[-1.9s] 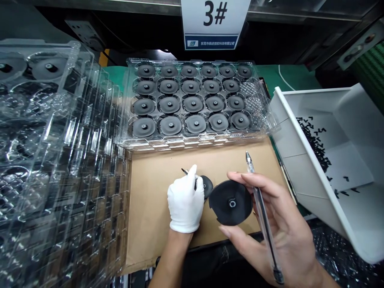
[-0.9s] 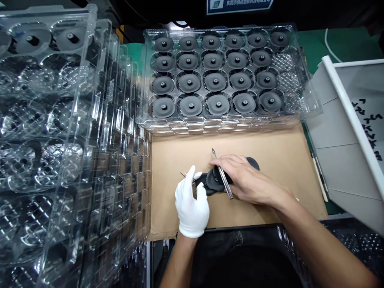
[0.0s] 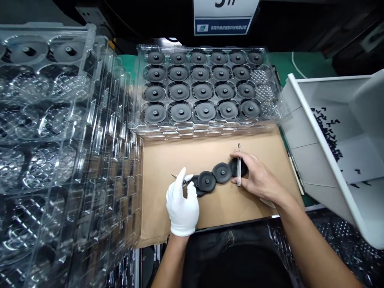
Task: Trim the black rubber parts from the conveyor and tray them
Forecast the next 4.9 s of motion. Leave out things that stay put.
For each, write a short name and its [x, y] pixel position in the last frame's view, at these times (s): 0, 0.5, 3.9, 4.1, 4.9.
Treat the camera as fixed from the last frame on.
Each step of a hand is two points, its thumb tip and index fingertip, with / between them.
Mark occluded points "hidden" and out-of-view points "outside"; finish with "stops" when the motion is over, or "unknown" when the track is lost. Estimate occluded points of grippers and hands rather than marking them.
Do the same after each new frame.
black rubber disc: [238, 167] [274, 220] hidden hidden hidden
clear ballpoint pen: [239, 166] [297, 227] hidden hidden hidden
left hand: [189, 184]/[183, 170] [235, 206]/[229, 192] unknown
right hand: [236, 178]/[232, 156] [257, 251]/[273, 186] unknown

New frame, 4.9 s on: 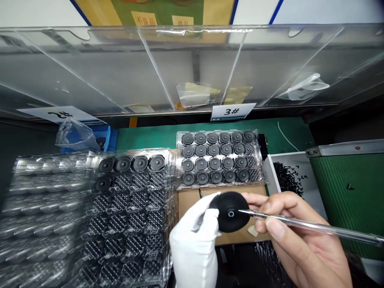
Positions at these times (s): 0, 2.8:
black rubber disc: [230, 212] [237, 266]
clear ballpoint pen: [312, 226] outside
right hand: [268, 222]/[266, 219] [261, 283]/[266, 285]

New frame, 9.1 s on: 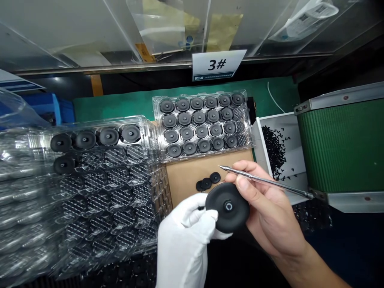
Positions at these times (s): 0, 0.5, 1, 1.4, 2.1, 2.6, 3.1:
black rubber disc: [227, 207] [232, 213] [234, 218] [232, 222] outside outside [279, 283]
clear ballpoint pen: [265, 182] [272, 186] [281, 192] outside hidden hidden hidden
right hand: [240, 180]/[236, 168] [245, 185]/[242, 172] [248, 189]/[246, 174] [294, 221]/[291, 208] unknown

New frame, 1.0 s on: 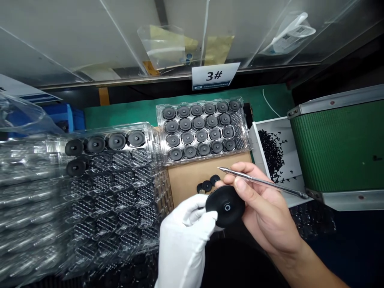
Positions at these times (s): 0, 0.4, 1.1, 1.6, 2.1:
black rubber disc: [226, 206] [224, 209] [255, 255] [270, 274] [256, 248]
clear ballpoint pen: [263, 182] [337, 220] hidden hidden hidden
left hand: [220, 209]/[216, 201] [217, 213]/[216, 205] [236, 253]/[228, 222] [254, 268]/[242, 238] [248, 266]/[229, 230]
right hand: [237, 181]/[236, 170] [270, 204]/[266, 192] outside outside unknown

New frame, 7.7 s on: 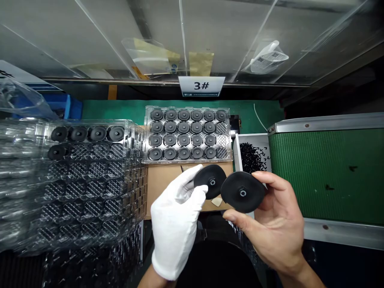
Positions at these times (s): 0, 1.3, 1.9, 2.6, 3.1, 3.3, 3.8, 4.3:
black rubber disc: [243, 192] [255, 189] [257, 191] [249, 188] [251, 188] [250, 188] [255, 194] [269, 209]
black rubber disc: [211, 182] [223, 182] [215, 185] [190, 178] [186, 179] [185, 180] [185, 179] hidden
thin metal trimming knife: [182, 170] [186, 166] [180, 172] [177, 175] [175, 175] [173, 177] [168, 186] hidden
left hand: [202, 184]/[198, 168] [208, 181]/[203, 164] [206, 183]/[204, 165] [188, 179]/[188, 173] [187, 178]/[184, 175] [183, 183]/[181, 175] [181, 188]/[179, 182] [244, 185]/[247, 164]
right hand: [227, 213]/[254, 177] [236, 210]/[267, 175] [236, 213]/[270, 176] [231, 207]/[259, 174] [232, 208]/[262, 176] [230, 208]/[263, 177] [233, 212]/[273, 183] [241, 226]/[289, 201]

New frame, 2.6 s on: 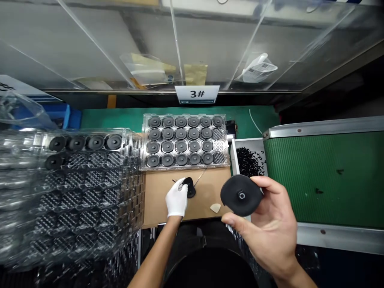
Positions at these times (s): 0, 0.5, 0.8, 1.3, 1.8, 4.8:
black rubber disc: [241, 195] [243, 196] [243, 195] [247, 201] [263, 215] hidden
thin metal trimming knife: [175, 182] [174, 182] [172, 184] [165, 193] hidden hidden
left hand: [185, 185]/[186, 179] [185, 184]/[182, 181] [181, 189]/[179, 182] [179, 195]/[177, 188] [237, 192]/[241, 171] unknown
right hand: [224, 215]/[251, 182] [226, 216]/[254, 183] [224, 216]/[255, 184] [226, 220]/[264, 190] [235, 234]/[281, 208] outside

